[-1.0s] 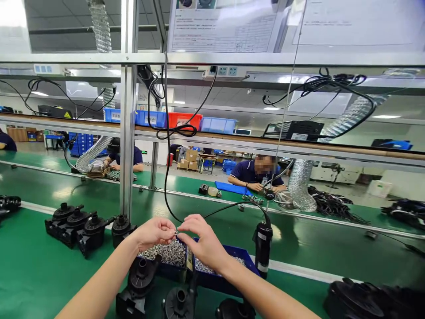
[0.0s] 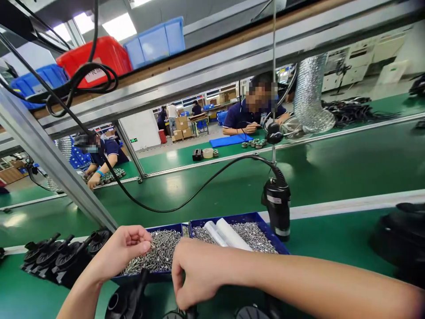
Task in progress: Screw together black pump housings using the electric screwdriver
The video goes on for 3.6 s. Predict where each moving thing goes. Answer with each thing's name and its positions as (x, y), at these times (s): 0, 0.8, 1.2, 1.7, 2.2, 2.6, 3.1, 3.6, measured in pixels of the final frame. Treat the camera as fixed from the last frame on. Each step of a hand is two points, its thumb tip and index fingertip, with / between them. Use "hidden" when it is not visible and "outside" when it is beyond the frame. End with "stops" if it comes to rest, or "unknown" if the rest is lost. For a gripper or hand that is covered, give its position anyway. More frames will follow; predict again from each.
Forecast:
small silver screws: (150, 242) (133, 256) (105, 300) (109, 302) hidden hidden hidden hidden
left hand: (157, 244)/(150, 248) (133, 256)/(134, 257) (100, 292)/(103, 300) (101, 299)/(110, 304) (113, 303)/(120, 306) (101, 303)/(105, 297) outside outside
right hand: (181, 310)/(180, 308) (140, 256)/(138, 267) (148, 305)/outside (143, 304)/(146, 304) unknown

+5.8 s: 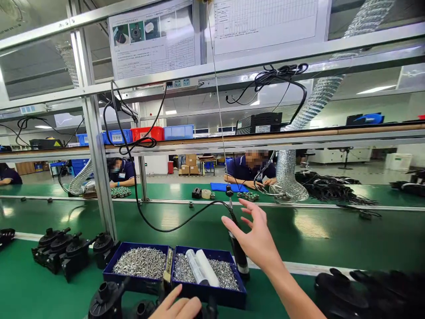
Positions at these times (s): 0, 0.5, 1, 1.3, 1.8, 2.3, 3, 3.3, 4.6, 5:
black electric screwdriver: (238, 250) (235, 245) (235, 234) (252, 238) (255, 242) (253, 263) (239, 269) (235, 272) (240, 283) (228, 270)
black pump housing: (141, 311) (114, 294) stops
black pump housing: hidden (146, 298) (142, 312) stops
right hand: (225, 214)/(237, 201) (216, 224)/(221, 215) (218, 225)/(225, 230) (226, 222)/(232, 223) (228, 227)/(235, 230) (216, 251)/(223, 251) (211, 261)/(215, 256) (204, 265)/(211, 260) (211, 307)/(217, 293) (198, 264)/(204, 268)

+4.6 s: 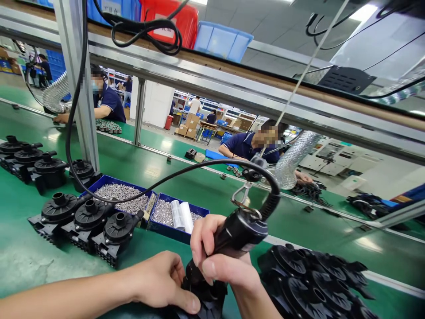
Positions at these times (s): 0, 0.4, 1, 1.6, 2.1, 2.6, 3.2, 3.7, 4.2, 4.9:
black electric screwdriver: (229, 244) (224, 235) (223, 231) (231, 237) (220, 235) (231, 231) (232, 234) (228, 240) (227, 242) (235, 236)
black pump housing: hidden (191, 301) (191, 301) (194, 280) (195, 279) (201, 279) (200, 278) (199, 277) (202, 287) (204, 286)
right hand: (203, 271)/(211, 256) (194, 222)/(199, 226) (191, 222)/(198, 221) (204, 237)/(207, 230) (190, 225)/(198, 230) (208, 239)/(208, 229) (213, 228)/(213, 226) (206, 246)/(211, 241) (206, 259)/(209, 243) (207, 218)/(209, 225)

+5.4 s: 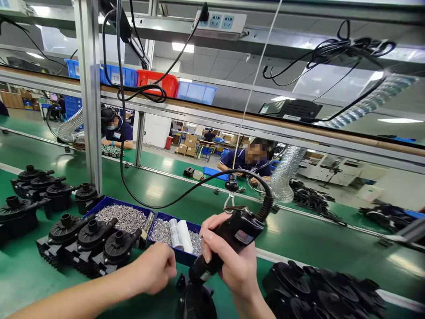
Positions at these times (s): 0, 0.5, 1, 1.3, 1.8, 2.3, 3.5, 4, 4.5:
black electric screwdriver: (227, 244) (222, 243) (211, 249) (217, 247) (213, 250) (212, 250) (220, 255) (213, 248) (208, 256)
black pump housing: (197, 302) (194, 298) (196, 299) (195, 296) (193, 295) (197, 298) (210, 316) (209, 312) (196, 303)
left hand: (169, 273)/(171, 277) (177, 313)/(173, 307) outside/(178, 308) outside/(178, 311) (178, 312)/(179, 307) (193, 315)/(180, 303) outside/(186, 300) outside/(185, 302) unknown
right hand: (205, 228)/(207, 233) (204, 235)/(208, 234) (194, 251)/(198, 246) (196, 250)/(201, 245) (193, 253)/(198, 249) (193, 256)/(198, 248) (199, 282)/(206, 263) (196, 270)/(202, 253) (187, 259)/(187, 255)

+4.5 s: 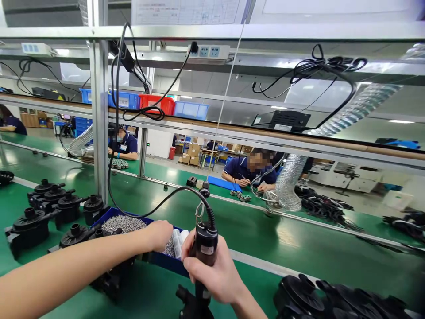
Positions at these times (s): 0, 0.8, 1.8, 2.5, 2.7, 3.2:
black electric screwdriver: (205, 261) (216, 255) (202, 254) (203, 251) (199, 251) (201, 256)
black pump housing: (194, 306) (194, 306) (183, 298) (183, 303) (184, 305) (182, 303)
right hand: (185, 264)/(185, 260) (191, 253)/(197, 252) (186, 255)/(192, 251) (187, 248)/(193, 246) (182, 249)/(187, 246) (182, 260)/(186, 253)

